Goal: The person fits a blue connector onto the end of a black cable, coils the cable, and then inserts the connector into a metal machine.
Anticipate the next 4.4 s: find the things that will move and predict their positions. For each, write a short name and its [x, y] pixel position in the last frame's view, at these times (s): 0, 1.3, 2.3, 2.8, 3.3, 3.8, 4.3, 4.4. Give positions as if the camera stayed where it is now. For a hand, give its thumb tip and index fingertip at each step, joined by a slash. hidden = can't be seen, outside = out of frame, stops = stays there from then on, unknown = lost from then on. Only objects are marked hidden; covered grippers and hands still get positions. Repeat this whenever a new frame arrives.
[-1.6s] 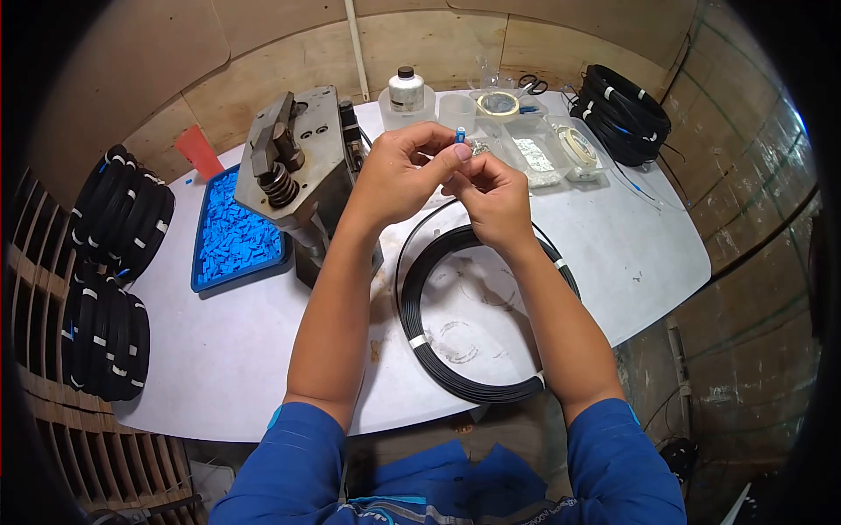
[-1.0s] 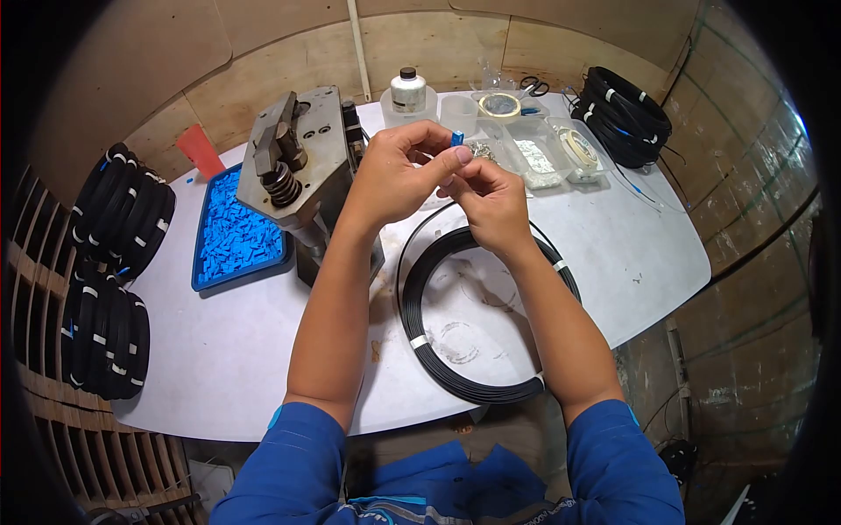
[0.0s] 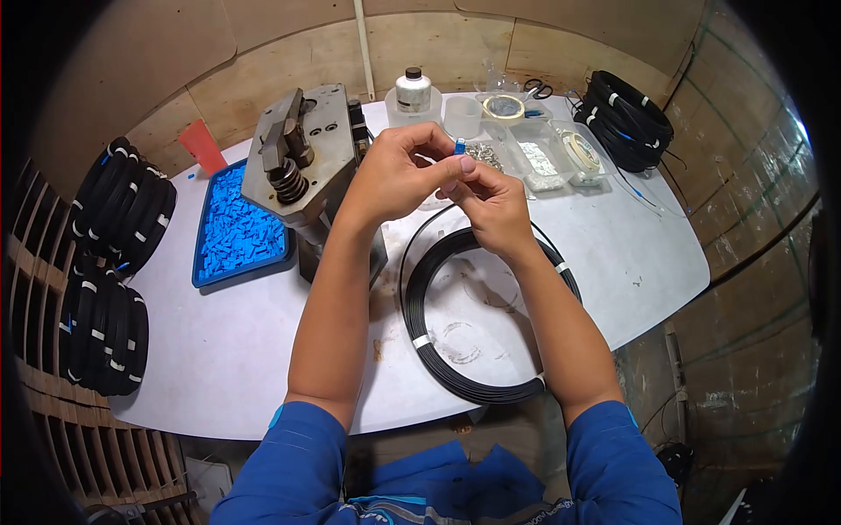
left hand: [470, 166]/[453, 168] [471, 152]/[465, 158] [463, 151]/[463, 160] [470, 150]/[469, 158] [470, 157]/[465, 163] [473, 155]/[463, 153] stops
right hand: [442, 185]/[441, 186] [441, 182]/[460, 193] [440, 182]/[458, 194] [443, 180]/[460, 192] [442, 180]/[457, 191] [448, 176]/[450, 179] stops

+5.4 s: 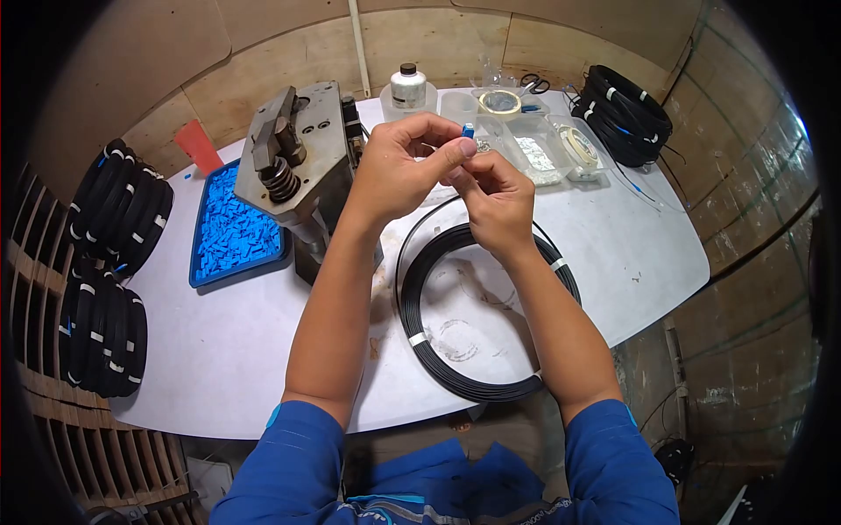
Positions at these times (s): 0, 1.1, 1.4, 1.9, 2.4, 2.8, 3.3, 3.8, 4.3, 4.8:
blue connector: [468, 134] [469, 140] [471, 144] [474, 145] [452, 127] [454, 136] [444, 134] [439, 139] [437, 140] [469, 123]
left hand: [469, 146]/[462, 140] [466, 157]/[474, 149] [469, 159]/[474, 153] [469, 159]/[471, 151] [454, 138]/[459, 143] [456, 149]/[463, 153] [449, 144]/[440, 143] [454, 147]/[440, 145] [460, 149]/[443, 152] [434, 155]/[430, 153]
right hand: [446, 169]/[454, 174] [442, 174]/[462, 187] [442, 174]/[462, 184] [444, 170]/[463, 184] [441, 174]/[452, 180] [436, 180]/[446, 186] [443, 182]/[453, 182] [441, 179]/[445, 176] [434, 187]/[431, 185] [462, 159]/[454, 164]

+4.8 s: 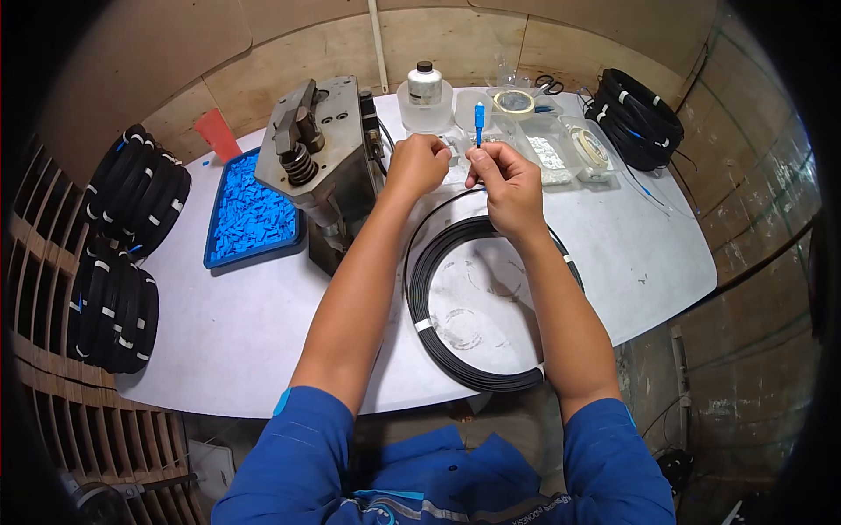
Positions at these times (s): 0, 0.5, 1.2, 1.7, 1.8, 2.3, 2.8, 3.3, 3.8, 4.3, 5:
blue connector: [480, 119] [473, 122] [471, 124] [464, 131] [463, 133] [461, 136] [459, 136] [465, 129] [469, 123] stops
left hand: [447, 150]/[443, 147] [454, 169]/[451, 165] [446, 113]/[453, 100] [440, 104]/[448, 97] [441, 106]/[449, 98] [445, 113]/[451, 103] [445, 116]/[455, 107] [467, 135]/[465, 109] [470, 127]/[461, 96] [470, 126]/[464, 108] [477, 137]/[471, 131]
right hand: [472, 153]/[465, 158] [467, 155]/[461, 161] [466, 158]/[463, 167] [463, 166]/[464, 175] [463, 169]/[463, 176] [462, 170]/[463, 177] [461, 172]/[462, 179] [463, 166]/[464, 175] [463, 165]/[464, 171] stops

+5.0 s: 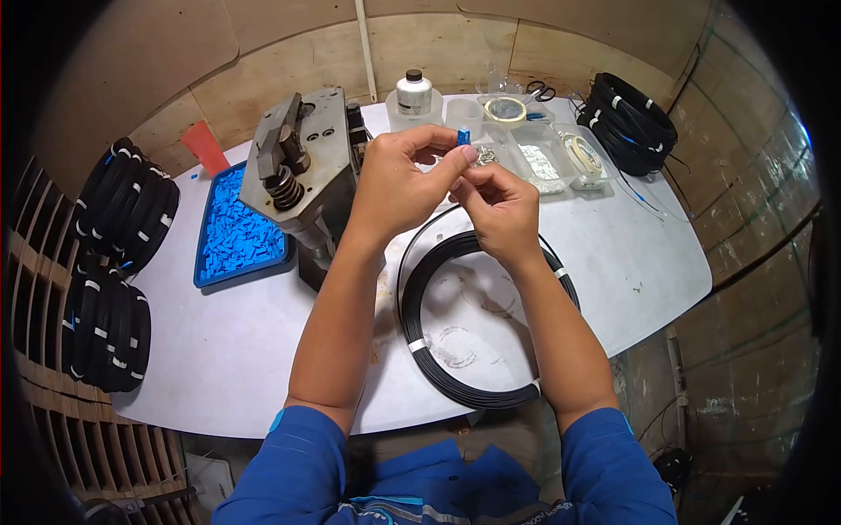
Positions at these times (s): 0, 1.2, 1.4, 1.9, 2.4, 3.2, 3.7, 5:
left hand: [469, 154]/[462, 147] [465, 150]/[458, 150] [464, 149]/[457, 149] [467, 150]/[458, 152] [472, 159]/[462, 158] [462, 153]/[473, 156] [464, 155]/[474, 160] [470, 160]/[468, 162]

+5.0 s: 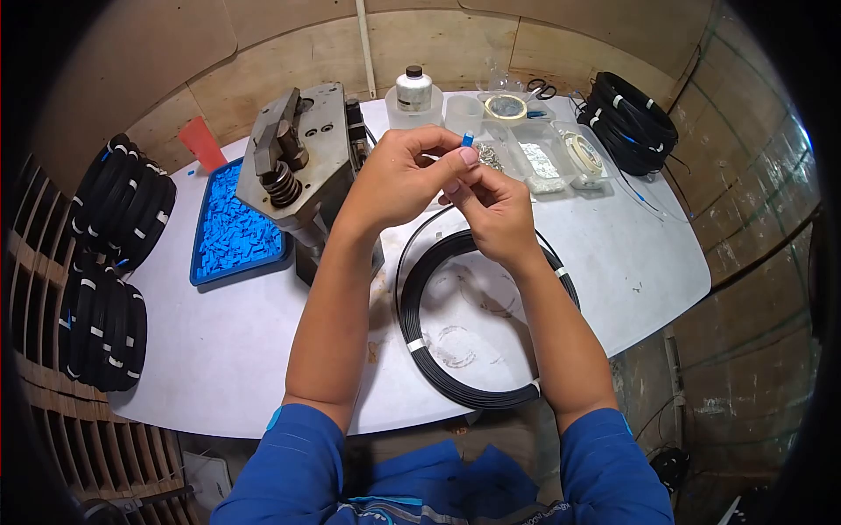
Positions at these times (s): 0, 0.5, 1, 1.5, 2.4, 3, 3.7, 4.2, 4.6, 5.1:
coiled black cable: [485, 319] [484, 319] [485, 318] [485, 319] [486, 332] [490, 332] [491, 321] [508, 303] [541, 297] [557, 306]
blue connector: [468, 142] [467, 142] [465, 140] [461, 132] [464, 142] [435, 333] [440, 353] [446, 355] [431, 348] [448, 331]
left hand: [472, 157]/[470, 159] [470, 158]/[467, 160] [470, 156]/[467, 156] [472, 147]/[466, 153] [443, 122]/[463, 132] [459, 268]/[456, 239] [440, 275]/[432, 250] [453, 241]/[441, 216] [536, 220]/[553, 183] [567, 253]/[600, 216]
right hand: [446, 184]/[447, 192] [444, 184]/[445, 192] [448, 182]/[448, 190] [453, 178]/[447, 183] [450, 182]/[448, 192] [424, 359]/[425, 349] [558, 288]/[571, 270] [588, 279]/[602, 262] [630, 253]/[665, 180] [621, 252]/[627, 235]

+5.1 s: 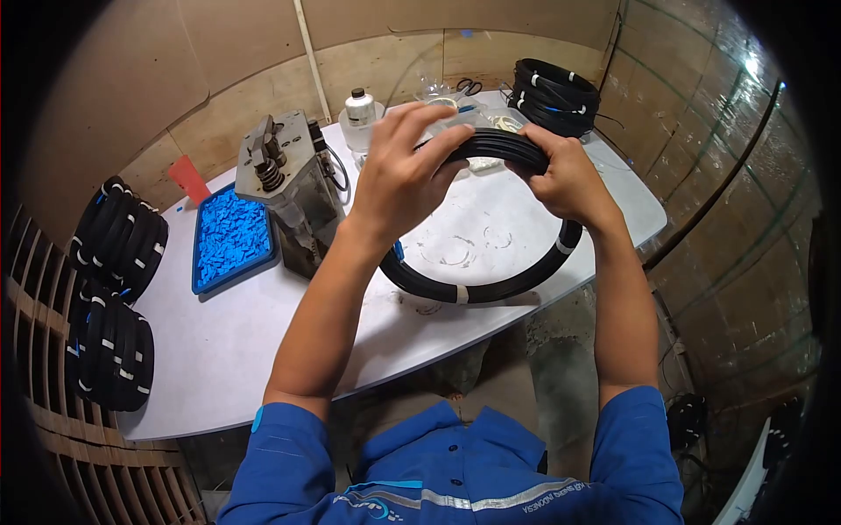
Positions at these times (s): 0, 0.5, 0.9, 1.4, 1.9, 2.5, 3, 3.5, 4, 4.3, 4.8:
coiled black cable: [476, 214] [474, 214] [474, 213] [475, 213] [476, 216] [435, 202] [429, 211] [444, 209] stops
blue connector: [398, 249] [371, 276] [396, 255] [394, 253] [414, 200] [469, 187] [513, 209] [516, 215] [518, 220] [519, 223] hidden
left hand: [467, 171]/[471, 133] [430, 186]/[412, 175] [438, 173]/[419, 163] [436, 169]/[414, 167] [444, 153]/[425, 126] [459, 171]/[430, 128] [415, 169]/[422, 124] [429, 162]/[418, 146] [413, 168]/[390, 160] [417, 171]/[389, 175] [409, 166]/[386, 164]
right hand: [518, 168]/[519, 155] [525, 165]/[524, 151] [521, 165]/[525, 149] [517, 164]/[520, 146] [509, 224]/[509, 164] [377, 246]/[441, 165] [516, 175]/[534, 140] [508, 178]/[519, 168] [504, 178]/[511, 168] [509, 179]/[521, 170] [505, 180]/[514, 171]

